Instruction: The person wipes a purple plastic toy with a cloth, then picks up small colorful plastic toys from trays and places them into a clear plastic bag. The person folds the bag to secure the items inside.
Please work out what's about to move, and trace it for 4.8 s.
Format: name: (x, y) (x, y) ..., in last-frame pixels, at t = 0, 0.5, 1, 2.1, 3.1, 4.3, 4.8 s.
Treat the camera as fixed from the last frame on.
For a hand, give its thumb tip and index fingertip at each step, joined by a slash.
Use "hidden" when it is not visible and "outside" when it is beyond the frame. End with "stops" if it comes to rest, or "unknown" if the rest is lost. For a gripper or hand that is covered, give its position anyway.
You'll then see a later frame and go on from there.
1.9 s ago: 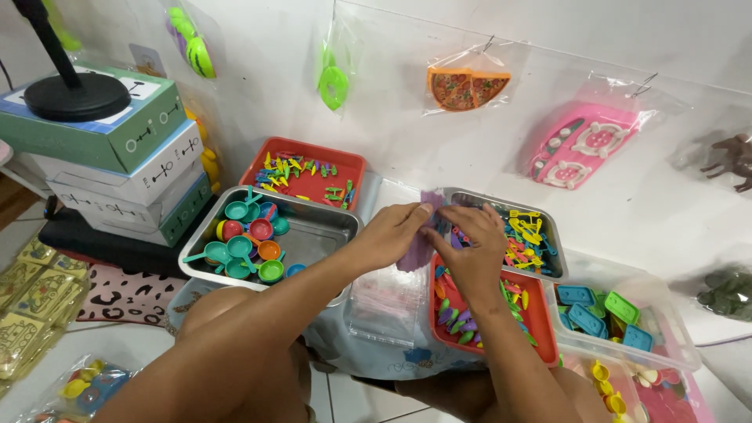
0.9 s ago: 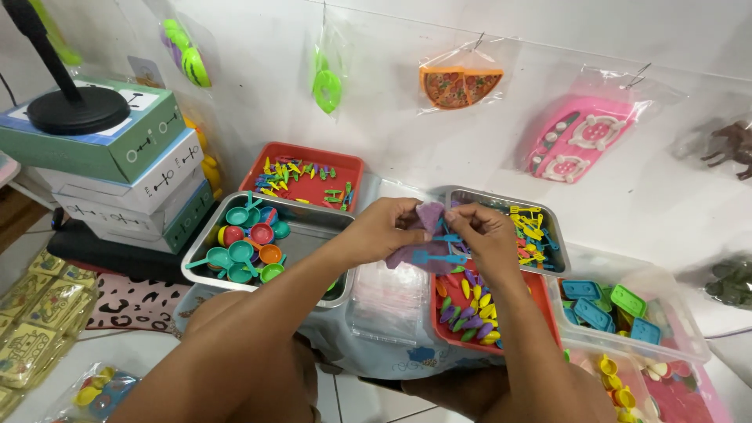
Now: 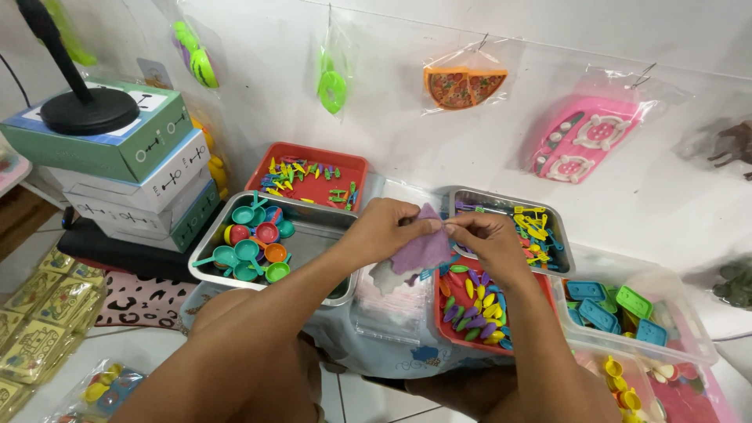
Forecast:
purple cloth: (423, 244) (422, 252) (429, 242) (438, 218) (425, 219) (410, 226) (412, 223)
blue toy utensil set: hidden hidden hidden (453, 194) (445, 209) (438, 210) (446, 202)
left hand: (433, 228)/(415, 236) (436, 239)/(415, 243) (435, 237)/(429, 230) (438, 210)/(439, 206) (438, 221)/(431, 216) (431, 220)/(424, 219) (423, 204)/(406, 226)
right hand: (443, 228)/(442, 223) (443, 234)/(436, 230) (450, 224)/(444, 212) (459, 211)/(464, 200) (449, 218)/(452, 208) (457, 217)/(454, 213) (456, 217)/(456, 216)

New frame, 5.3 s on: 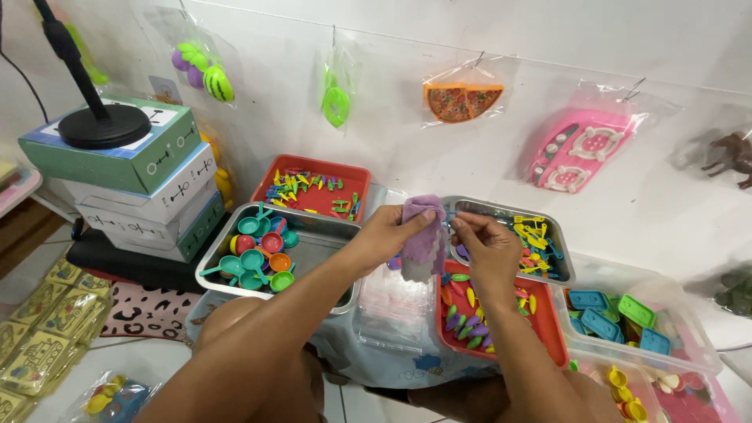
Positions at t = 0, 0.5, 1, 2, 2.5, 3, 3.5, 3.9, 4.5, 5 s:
purple cloth: (423, 236) (414, 232) (417, 244) (409, 221) (425, 230) (426, 236) (434, 244) (442, 230) (422, 236) (428, 268)
left hand: (434, 216)/(435, 225) (438, 229)/(428, 234) (433, 229)/(426, 238) (410, 238)/(412, 186) (428, 232)/(423, 216) (418, 213)/(414, 213) (437, 246)/(438, 210) (410, 226)/(408, 202) (421, 223)/(415, 199) (428, 246)/(431, 221)
right hand: (456, 221)/(460, 213) (444, 233)/(447, 217) (443, 234)/(448, 221) (422, 232)/(418, 210) (439, 244)/(435, 217) (439, 234)/(458, 214) (432, 234)/(435, 221) (445, 223)/(443, 216) (405, 259)/(405, 240) (421, 257)/(431, 250)

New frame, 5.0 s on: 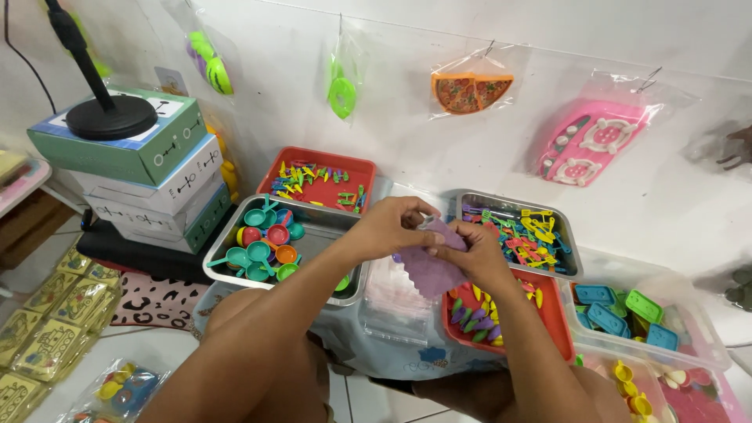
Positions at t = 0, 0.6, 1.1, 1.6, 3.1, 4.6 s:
purple cloth: (434, 260) (423, 220) (397, 211) (408, 221) (444, 235) (429, 216)
left hand: (434, 238)/(437, 213) (421, 191)/(411, 191) (392, 181)/(386, 184) (408, 194)/(401, 196) (451, 220)/(443, 224) (428, 202)/(434, 204)
right hand: (427, 249)/(437, 242) (488, 251)/(484, 247) (482, 300)/(493, 292) (482, 292)/(497, 289) (453, 239)/(451, 221) (493, 222)/(489, 216)

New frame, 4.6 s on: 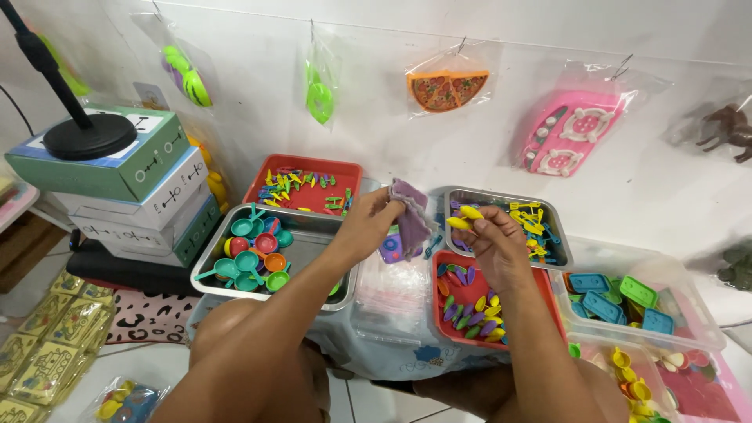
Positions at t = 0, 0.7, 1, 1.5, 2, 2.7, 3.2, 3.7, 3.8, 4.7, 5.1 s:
purple cloth: (411, 217) (422, 243) (421, 249) (432, 248) (424, 238) (377, 195) (383, 201) (415, 252) (420, 253) (478, 261) (474, 243)
yellow toy corn pair: (464, 217) hidden hidden hidden (447, 218) (413, 261) stops
green toy vegetable pair: hidden hidden hidden hidden hidden hidden hidden hidden hidden (332, 184) (361, 197)
left hand: (409, 204)/(416, 205) (433, 231)/(429, 236) (436, 242)/(425, 234) (441, 234)/(436, 229) (428, 225)/(427, 218) (365, 191)/(365, 173) (369, 182)/(379, 174) (417, 224)/(425, 221) (414, 226)/(419, 220) (326, 188)/(333, 181) (350, 177)/(350, 183)
right hand: (478, 220)/(473, 214) (435, 243)/(439, 230) (436, 239)/(437, 230) (443, 231)/(439, 218) (447, 229)/(450, 211) (444, 223)/(445, 214) (438, 239)/(435, 236) (441, 249)/(433, 235) (437, 247)/(434, 236) (485, 241)/(479, 231) (487, 230)/(479, 217)

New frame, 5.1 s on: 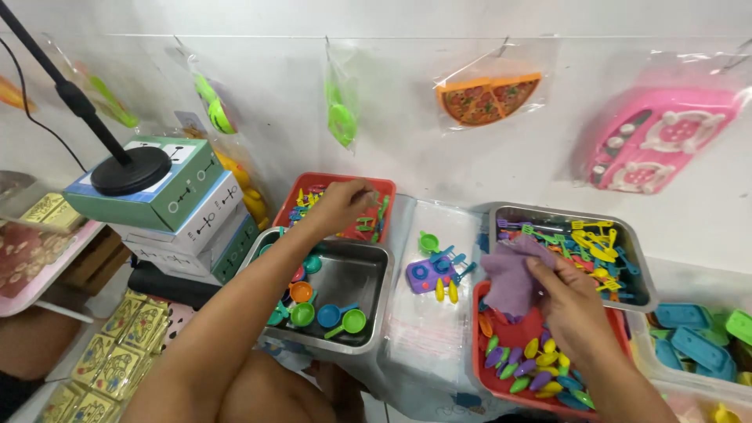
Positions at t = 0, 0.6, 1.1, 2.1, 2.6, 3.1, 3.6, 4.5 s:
purple cloth: (515, 276) (485, 279) (480, 272) (470, 287) (469, 278) (487, 273) (474, 294) (525, 274)
green toy vegetable pair: (387, 217) (469, 271) (464, 276) hidden hidden (467, 273) (483, 258) (438, 267)
left hand: (373, 197)/(373, 203) (455, 266)/(461, 263) (448, 277)/(452, 269) (463, 288)/(466, 284) (464, 287)/(466, 285) (454, 287)/(461, 270) (469, 273)/(472, 258) (430, 276)/(434, 262)
right hand: (530, 262)/(521, 244) (505, 267)/(513, 247) (473, 284)/(483, 259) (471, 297)/(479, 281) (467, 284)/(470, 272) (504, 265)/(501, 255) (482, 275)/(482, 267) (549, 255)/(545, 254)

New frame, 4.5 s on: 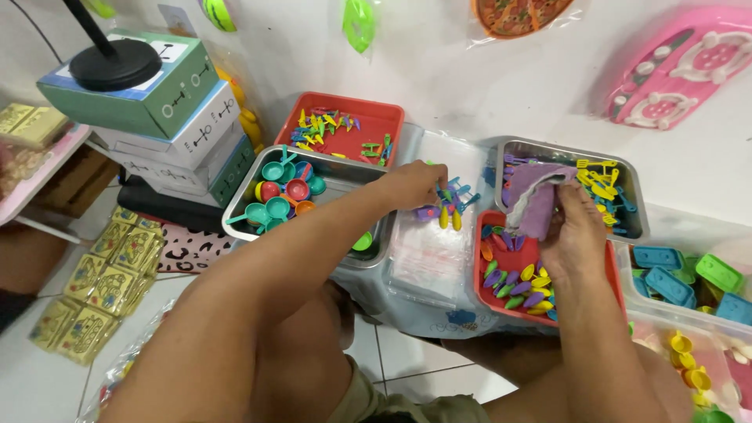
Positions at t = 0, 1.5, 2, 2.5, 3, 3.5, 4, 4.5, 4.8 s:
purple cloth: (535, 197) (483, 220) (510, 198) (503, 210) (484, 229) (486, 228) (506, 210) (509, 216) (569, 207)
blue toy pan: hidden (479, 193) (513, 190) (514, 189) (481, 209) (492, 201) (499, 197) (487, 188) (448, 183)
left hand: (435, 200)/(440, 187) (472, 217)/(467, 208) (505, 203)/(506, 183) (483, 204)/(488, 207) (475, 224)/(452, 231) (479, 191)/(474, 201) (494, 218)/(478, 220) (468, 192)/(461, 198) (431, 176)/(430, 180)
right hand: (561, 179)/(557, 178) (485, 212)/(492, 190) (515, 195)/(527, 172) (519, 195)/(518, 185) (489, 222)/(476, 211) (504, 202)/(488, 198) (502, 190)/(493, 205) (507, 188)/(512, 218) (644, 169)/(572, 173)

